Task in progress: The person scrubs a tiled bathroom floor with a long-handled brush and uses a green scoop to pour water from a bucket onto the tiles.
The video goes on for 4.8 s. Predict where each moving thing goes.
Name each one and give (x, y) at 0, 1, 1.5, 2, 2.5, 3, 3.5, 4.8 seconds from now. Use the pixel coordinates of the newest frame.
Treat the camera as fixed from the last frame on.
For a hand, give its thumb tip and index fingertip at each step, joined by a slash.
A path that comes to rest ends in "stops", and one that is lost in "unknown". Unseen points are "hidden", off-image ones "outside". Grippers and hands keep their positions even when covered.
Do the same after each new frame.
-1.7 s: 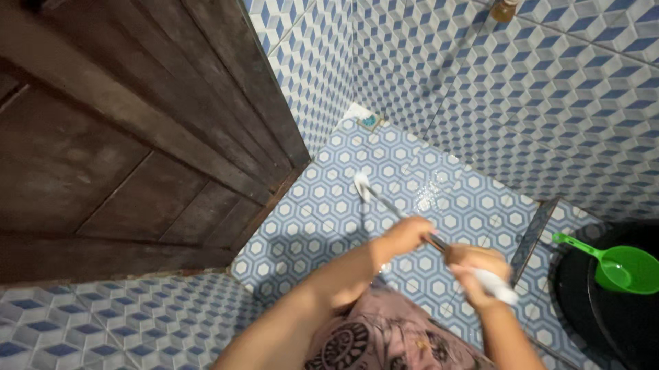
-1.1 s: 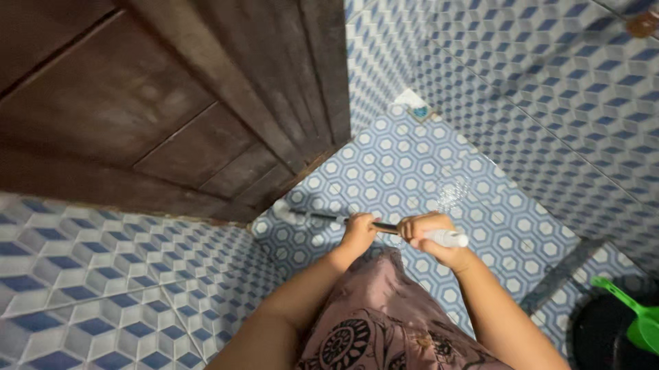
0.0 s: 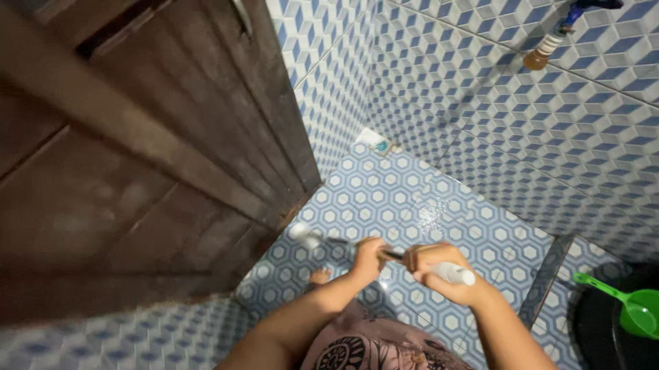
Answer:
long-handled scrub brush with white head and grip: (389, 253) (348, 176) (349, 181) (353, 154) (358, 157) (347, 154) (342, 196) (337, 225)
left hand: (386, 250)/(388, 247) (368, 187)/(364, 185) (365, 193)/(366, 194) (369, 172)/(365, 174) (372, 173)/(368, 175) (362, 175)/(365, 174) (362, 207)/(359, 209) (359, 234)/(351, 234)
right hand: (417, 274)/(432, 276) (326, 178)/(329, 186) (331, 177)/(336, 187) (337, 140)/(342, 151) (344, 136)/(349, 150) (321, 143)/(325, 154) (322, 186)/(322, 196) (313, 206)/(314, 223)

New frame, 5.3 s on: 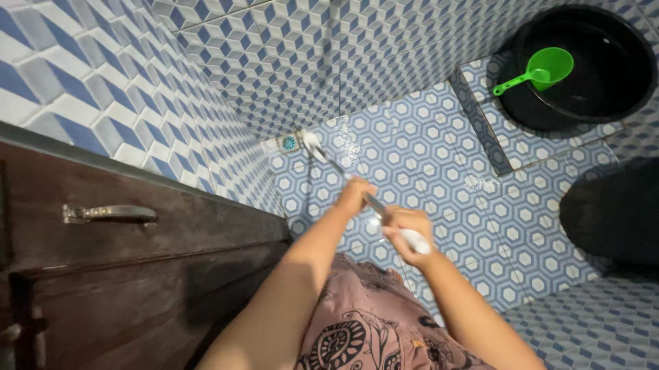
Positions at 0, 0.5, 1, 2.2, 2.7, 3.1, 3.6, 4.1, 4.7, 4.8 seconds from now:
long-handled scrub brush with white head and grip: (373, 202) (369, 207) (396, 184) (423, 242) (483, 247) (466, 289) (493, 313) (542, 300) (502, 282) (531, 284)
left hand: (375, 197)/(372, 199) (369, 194)/(366, 201) (401, 177)/(397, 180) (414, 236)/(413, 235) (467, 233)/(463, 237) (441, 273)/(441, 271) (459, 293)/(460, 290) (522, 276)/(512, 280) (472, 265)/(469, 265) (497, 262)/(493, 264)
right hand: (386, 230)/(397, 239) (380, 235)/(393, 241) (402, 210)/(411, 218) (485, 280)/(500, 288) (527, 303)/(551, 310) (552, 342)/(574, 353) outside (583, 369)/outside (597, 344)/(619, 356) (614, 343)/(635, 356)

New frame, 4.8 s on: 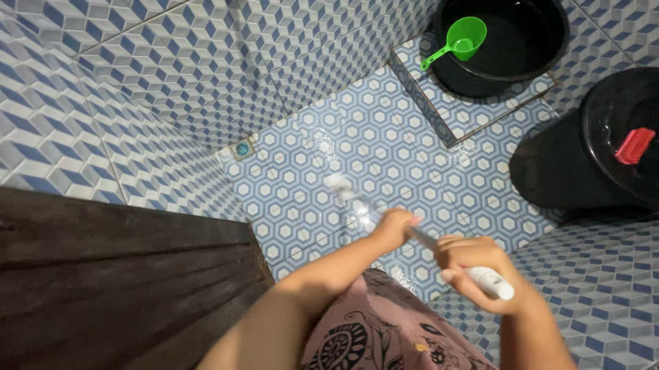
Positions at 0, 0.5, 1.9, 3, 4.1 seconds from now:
long-handled scrub brush with white head and grip: (420, 235) (389, 204) (358, 139) (334, 114) (335, 96)
left hand: (412, 224)/(410, 226) (384, 209)/(384, 206) (377, 146)/(371, 149) (343, 131)/(343, 131) (349, 112)/(349, 114)
right hand: (444, 269)/(463, 276) (422, 217)/(437, 224) (338, 148)/(353, 150) (347, 91)/(361, 94) (328, 72)/(340, 76)

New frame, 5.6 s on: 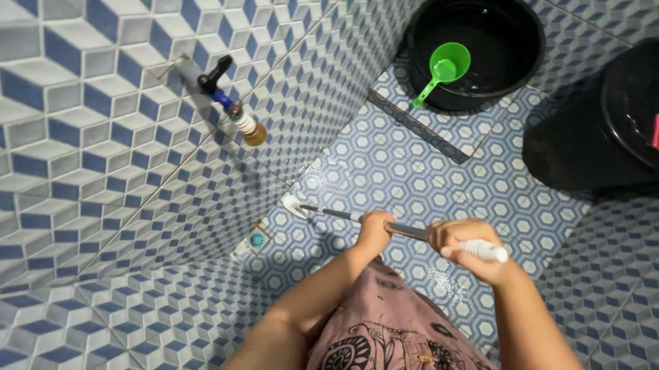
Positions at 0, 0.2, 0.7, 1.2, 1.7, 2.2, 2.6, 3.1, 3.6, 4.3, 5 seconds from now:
long-handled scrub brush with white head and grip: (397, 228) (429, 231) (482, 282) (510, 345) (465, 369) outside (438, 313) (514, 308) (442, 262) (403, 223) (448, 209)
left hand: (395, 221)/(395, 222) (427, 223)/(420, 227) (460, 271)/(461, 268) (495, 314)/(484, 313) (444, 337)/(440, 335) outside (423, 293)/(420, 292) (509, 294)/(495, 291) (426, 254)/(432, 251) (401, 224)/(401, 222) (436, 209)/(440, 207)
right hand: (447, 254)/(465, 260) (465, 271)/(483, 282) (529, 333)/(542, 348) outside outside outside outside (528, 364)/outside (472, 311)/(481, 328) (433, 262)/(442, 275) (470, 234)/(477, 243)

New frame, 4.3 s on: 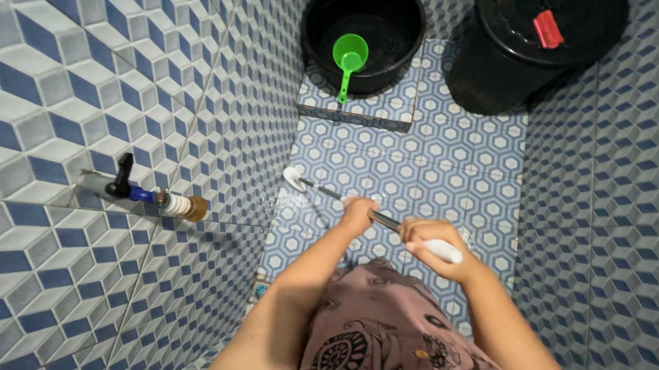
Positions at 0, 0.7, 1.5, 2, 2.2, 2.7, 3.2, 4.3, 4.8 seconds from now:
long-handled scrub brush with white head and grip: (377, 217) (408, 184) (422, 162) (379, 176) (376, 197) (396, 170) (408, 219) (534, 288) (540, 283)
left hand: (379, 214)/(379, 212) (402, 186)/(404, 182) (415, 167)/(414, 164) (375, 179)/(373, 181) (373, 190)/(372, 200) (394, 168)/(391, 173) (404, 209)/(398, 218) (504, 274)/(504, 269) (497, 269)/(495, 265)
right hand: (411, 246)/(425, 254) (430, 204)/(440, 208) (450, 179)/(452, 182) (412, 187)/(430, 185) (421, 199)/(439, 197) (420, 195)/(439, 194) (457, 240)/(472, 247) (601, 345)/(617, 361) outside

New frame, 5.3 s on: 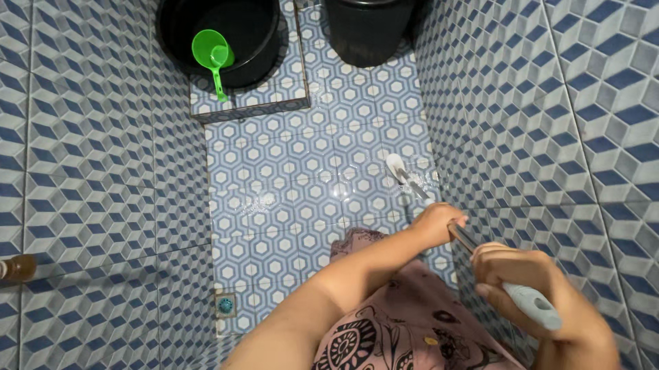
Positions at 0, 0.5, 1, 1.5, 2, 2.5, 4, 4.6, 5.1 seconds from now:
long-handled scrub brush with white head and grip: (463, 238) (364, 270) (422, 296) (458, 308) (431, 257) (495, 234) (476, 191) (489, 203) (526, 259)
left hand: (463, 224)/(454, 226) (365, 257)/(362, 254) (422, 270)/(414, 271) (440, 283)/(439, 276) (414, 247)/(413, 242) (487, 221)/(476, 221) (464, 200)/(473, 178) (467, 196)/(471, 191) (489, 247)/(495, 243)
right hand: (480, 294)/(502, 297) (396, 315)/(399, 319) outside (471, 350)/(491, 357) (479, 316)/(490, 321) (531, 288)/(545, 298) (501, 240)/(504, 242) (534, 235)/(533, 237) (601, 280)/(607, 294)

